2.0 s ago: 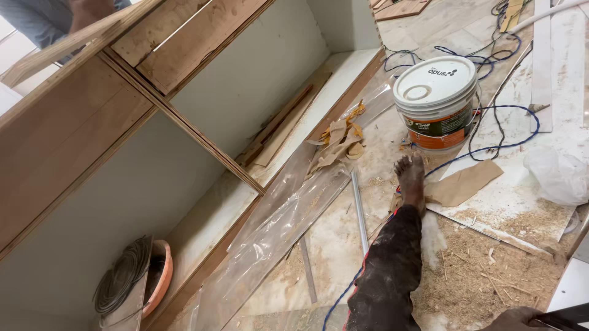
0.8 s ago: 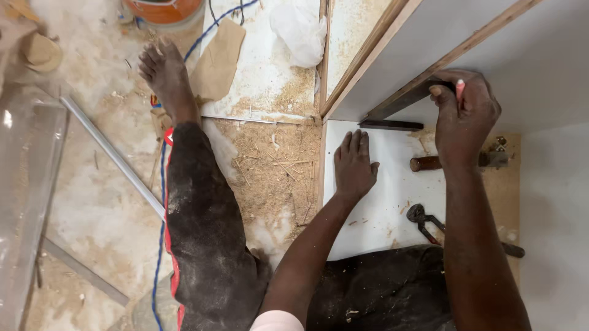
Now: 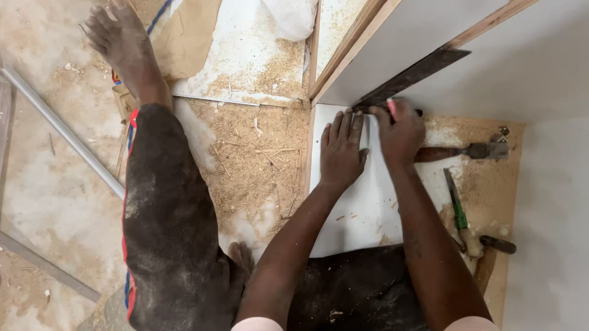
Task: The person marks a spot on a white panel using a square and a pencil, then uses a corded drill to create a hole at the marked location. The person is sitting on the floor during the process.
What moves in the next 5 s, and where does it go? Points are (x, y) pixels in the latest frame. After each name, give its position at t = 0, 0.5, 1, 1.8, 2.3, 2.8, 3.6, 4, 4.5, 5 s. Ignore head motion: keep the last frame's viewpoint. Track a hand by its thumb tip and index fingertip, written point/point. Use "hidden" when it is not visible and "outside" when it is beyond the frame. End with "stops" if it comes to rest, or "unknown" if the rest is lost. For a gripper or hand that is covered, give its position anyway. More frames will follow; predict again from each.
dark metal try square: (400, 84) (389, 75) (372, 83) (380, 66) (441, 50) (483, 42) (479, 38) (487, 37) (475, 42) (477, 40)

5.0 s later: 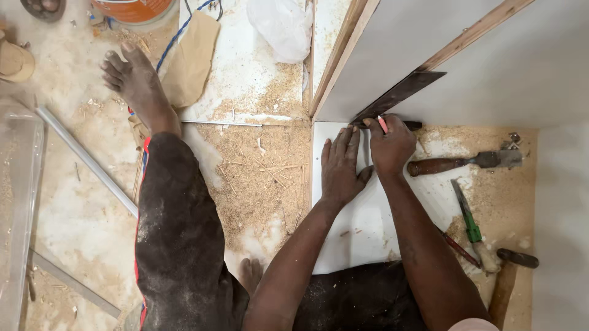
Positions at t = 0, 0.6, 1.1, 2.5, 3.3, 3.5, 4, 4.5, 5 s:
dark metal try square: (391, 98) (408, 97) outside outside stops
pink pencil: (383, 125) (380, 124) (429, 133) (458, 164) (466, 161) (457, 164) (450, 171) (449, 162) (442, 165)
left hand: (370, 168)/(355, 129) (368, 168)/(352, 128) (363, 164)/(349, 127) (311, 239)/(303, 206) (298, 240)/(286, 215) (288, 242)/(276, 222) (292, 254)/(284, 230) (304, 265)/(295, 244) (319, 228)/(314, 210)
right hand: (367, 118)/(381, 126) (363, 120)/(377, 123) (420, 138)/(413, 137) (479, 161)/(463, 160) (479, 164)/(469, 157) (474, 166)/(461, 161) (474, 166)/(453, 168) (469, 159)/(452, 159) (452, 160)/(446, 163)

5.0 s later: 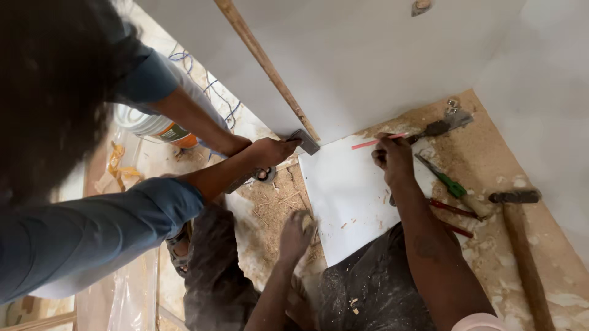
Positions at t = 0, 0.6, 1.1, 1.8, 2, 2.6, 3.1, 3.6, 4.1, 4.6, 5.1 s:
dark metal try square: (299, 140) (299, 140) (305, 141) (282, 153) (290, 159) (300, 150) (288, 152) (288, 150) stops
pink pencil: (378, 141) (365, 154) (349, 166) (325, 146) (325, 147) (332, 151) stops
left hand: (313, 223)/(309, 213) (306, 161)/(300, 145) (303, 138)/(283, 129) (300, 141)/(276, 138) (293, 142)/(272, 144) (307, 138)/(293, 139) (310, 135)/(282, 132) (315, 134)/(276, 122) (312, 138)/(273, 120) stops
right hand: (382, 134)/(382, 138) (362, 151)/(362, 153) (346, 156)/(343, 158) (313, 147)/(316, 148) (313, 149)/(318, 150) (321, 145)/(325, 146) (323, 147)/(326, 148) (323, 145)/(326, 145) stops

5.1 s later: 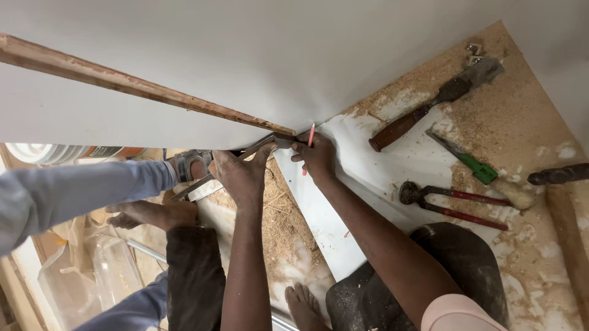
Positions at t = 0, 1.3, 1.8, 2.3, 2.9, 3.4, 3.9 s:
pink pencil: (309, 147) (310, 147) (308, 152) (307, 149) (309, 149) (321, 143) (309, 138)
right hand: (294, 144)/(296, 141) (298, 144)/(298, 140) (290, 148)/(298, 140) (288, 146)/(296, 142) (290, 145)/(297, 140) (311, 146)/(314, 138) (315, 142)/(316, 140)

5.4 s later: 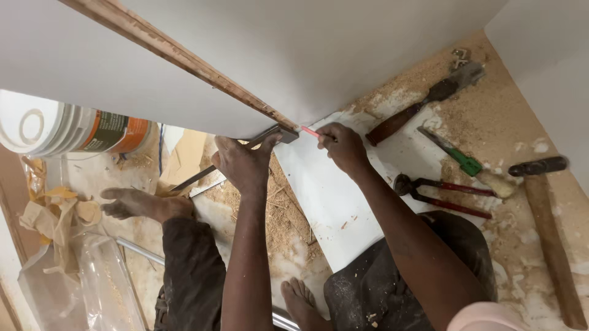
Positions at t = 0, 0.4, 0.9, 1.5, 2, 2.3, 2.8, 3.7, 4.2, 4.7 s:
dark metal try square: (258, 139) (268, 149) (324, 173) (304, 145) (321, 149) (317, 119) (331, 87) (337, 76) (330, 76) (330, 74)
pink pencil: (314, 133) (350, 157) (346, 156) (339, 152) (344, 147) (348, 120) (361, 72) (327, 96) (319, 99) (320, 100)
left hand: (282, 135)/(228, 127) (278, 155)/(254, 151) (321, 184)/(308, 182) (307, 153)/(299, 155) (332, 160)/(310, 152) (324, 128)/(313, 126) (344, 127)/(313, 119) (347, 129)/(310, 117) (336, 132)/(306, 118) (341, 129)/(308, 116)
right hand: (323, 137)/(320, 134) (346, 154)/(345, 151) (336, 162)/(334, 162) (332, 163)/(329, 152) (337, 159)/(337, 163) (359, 128)/(357, 117) (360, 79)/(366, 70) (310, 112)/(324, 99) (302, 112)/(321, 100) (307, 110)/(318, 101)

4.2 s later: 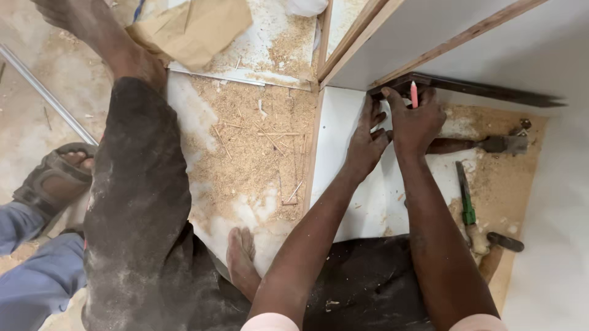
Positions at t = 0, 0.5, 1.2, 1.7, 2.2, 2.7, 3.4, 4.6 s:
dark metal try square: (446, 85) (456, 85) (456, 85) (459, 83) (454, 83) (459, 82) (454, 80) (448, 79)
pink pencil: (414, 95) (421, 99) (423, 97) (428, 95) (425, 95) (428, 94) (416, 91) (414, 91)
left hand: (389, 135)/(366, 95) (400, 138)/(371, 96) (402, 143)/(372, 99) (402, 144)/(374, 99) (402, 144)/(373, 98) (403, 145)/(374, 98) (405, 140)/(381, 100) (368, 101)/(361, 98)
right hand: (385, 91)/(413, 97) (395, 94)/(417, 97) (398, 92)/(416, 103) (402, 91)/(416, 99) (399, 91)/(414, 96) (403, 92)/(418, 97) (401, 91)/(416, 95) (396, 93)/(411, 93)

